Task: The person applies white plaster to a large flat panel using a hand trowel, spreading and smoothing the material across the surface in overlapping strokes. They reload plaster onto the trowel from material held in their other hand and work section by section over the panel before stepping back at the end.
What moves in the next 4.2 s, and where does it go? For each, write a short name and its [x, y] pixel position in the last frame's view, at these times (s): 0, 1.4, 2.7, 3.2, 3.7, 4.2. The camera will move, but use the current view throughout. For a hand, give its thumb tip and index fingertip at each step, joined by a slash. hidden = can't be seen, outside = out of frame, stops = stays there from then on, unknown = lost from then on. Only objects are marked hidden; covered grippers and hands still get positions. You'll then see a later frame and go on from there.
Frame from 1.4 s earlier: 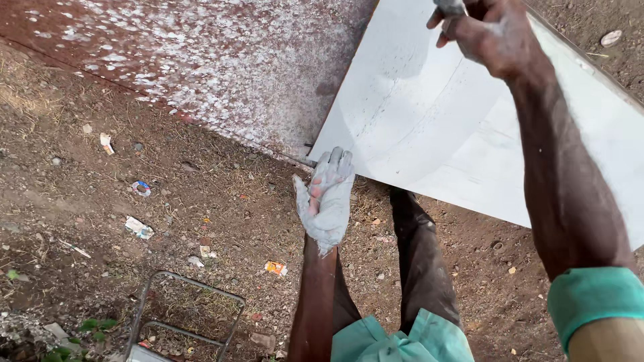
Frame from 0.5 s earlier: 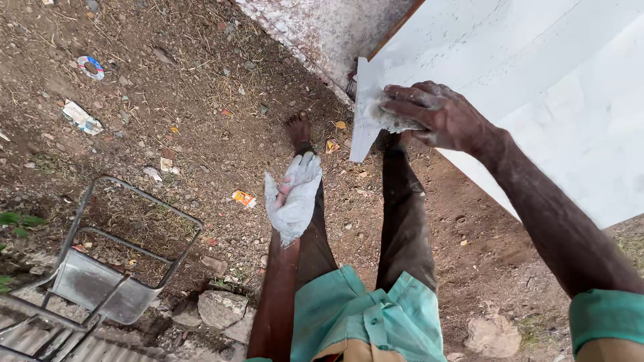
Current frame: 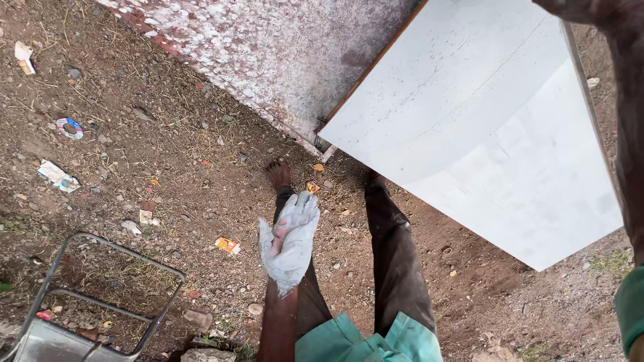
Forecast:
wide plastering trowel with wooden handle: hidden [434, 14] hidden [367, 116] [372, 202] [344, 196]
left hand: [259, 218]/[295, 195] [258, 228]/[294, 220] [260, 221]/[296, 215] [240, 217]/[276, 211] [290, 141]/[329, 144] [305, 133]/[366, 123]
right hand: [514, 38]/outside [429, 10]/[452, 0] unknown

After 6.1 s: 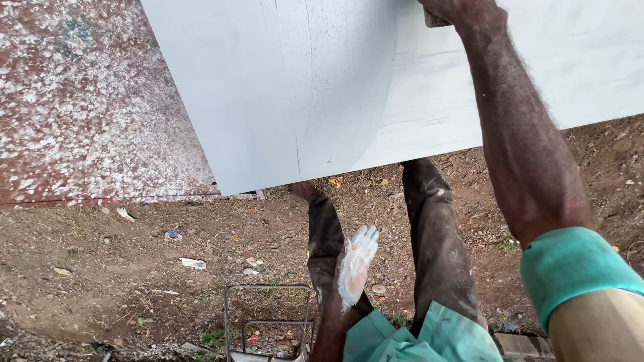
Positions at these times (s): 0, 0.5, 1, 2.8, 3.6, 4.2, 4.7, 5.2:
wide plastering trowel with wooden handle: hidden [417, 84] [362, 170] hidden [336, 51] [375, 198] [328, 228] [373, 177]
left hand: [346, 243]/[366, 228] [337, 242]/[355, 227] [298, 223]/[318, 210] [297, 244]/[323, 226] [292, 241]/[318, 223] [284, 190]/[308, 168] [262, 183]/[296, 143] [260, 185]/[303, 144]

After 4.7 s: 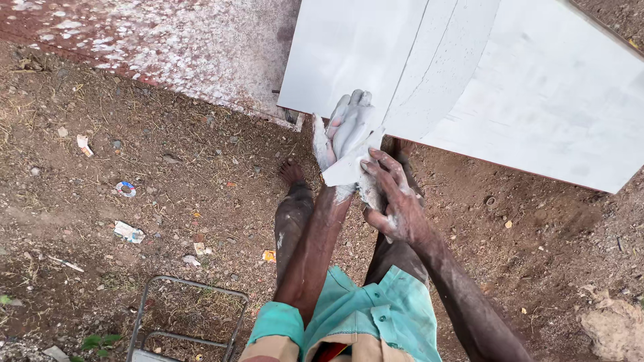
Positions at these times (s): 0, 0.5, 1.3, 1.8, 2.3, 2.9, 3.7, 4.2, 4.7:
wide plastering trowel with wooden handle: [360, 168] [404, 141] hidden hidden [355, 42] [368, 176] [500, 97] hidden hidden
left hand: [313, 116]/[351, 96] [306, 121]/[351, 103] [273, 220]/[307, 203] [273, 219]/[306, 203] [264, 220]/[296, 204] [295, 139]/[330, 130] [354, 168]/[366, 160] [342, 222]/[357, 218] [360, 207]/[370, 205]
right hand: [377, 212]/[368, 163] [432, 157]/[408, 139] unknown

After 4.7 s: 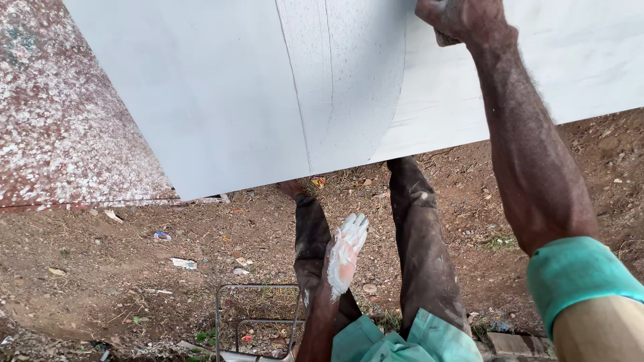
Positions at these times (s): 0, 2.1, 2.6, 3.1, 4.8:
wide plastering trowel with wooden handle: hidden hidden hidden [358, 58] [474, 131]
left hand: [336, 229]/[354, 216] [289, 248]/[313, 229] [292, 243]/[319, 228] [286, 242]/[312, 224] [290, 156]/[347, 115]

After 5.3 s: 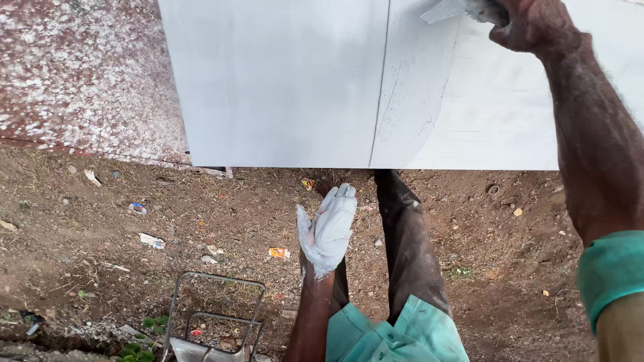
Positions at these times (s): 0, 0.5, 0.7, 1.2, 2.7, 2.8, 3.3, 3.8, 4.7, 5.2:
wide plastering trowel with wooden handle: [400, 104] [315, 26] outside [438, 174] [461, 64] [462, 65] [443, 115] [394, 179] [510, 98] hidden
left hand: [296, 205]/[336, 186] [274, 211]/[308, 184] [223, 193]/[260, 155] [276, 134]/[338, 108] [348, 213]/[374, 209] [349, 212]/[375, 209] [343, 207]/[369, 201] [324, 194]/[354, 183] [377, 172]/[394, 169] [366, 224]/[381, 220]

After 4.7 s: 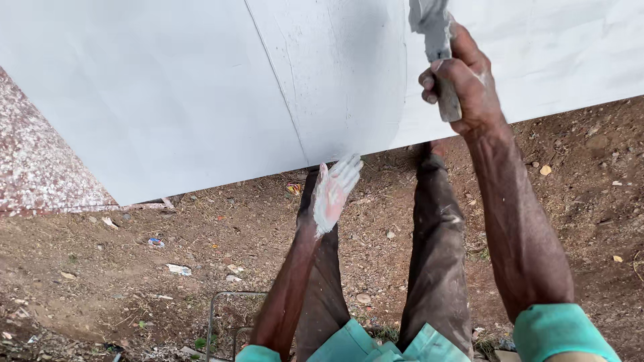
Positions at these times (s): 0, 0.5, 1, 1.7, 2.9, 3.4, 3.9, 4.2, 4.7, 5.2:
wide plastering trowel with wooden handle: [438, 42] hidden hidden [392, 167] [328, 10] [334, 34] [340, 54] [343, 66] [360, 188] [410, 177]
left hand: [327, 167]/[354, 157] [339, 224]/[360, 215] [348, 215]/[370, 206] [325, 215]/[344, 205] [286, 200]/[314, 183] [292, 221]/[318, 206] [293, 223]/[319, 208] [295, 219]/[322, 206] [288, 214]/[305, 196] [325, 150]/[370, 119]

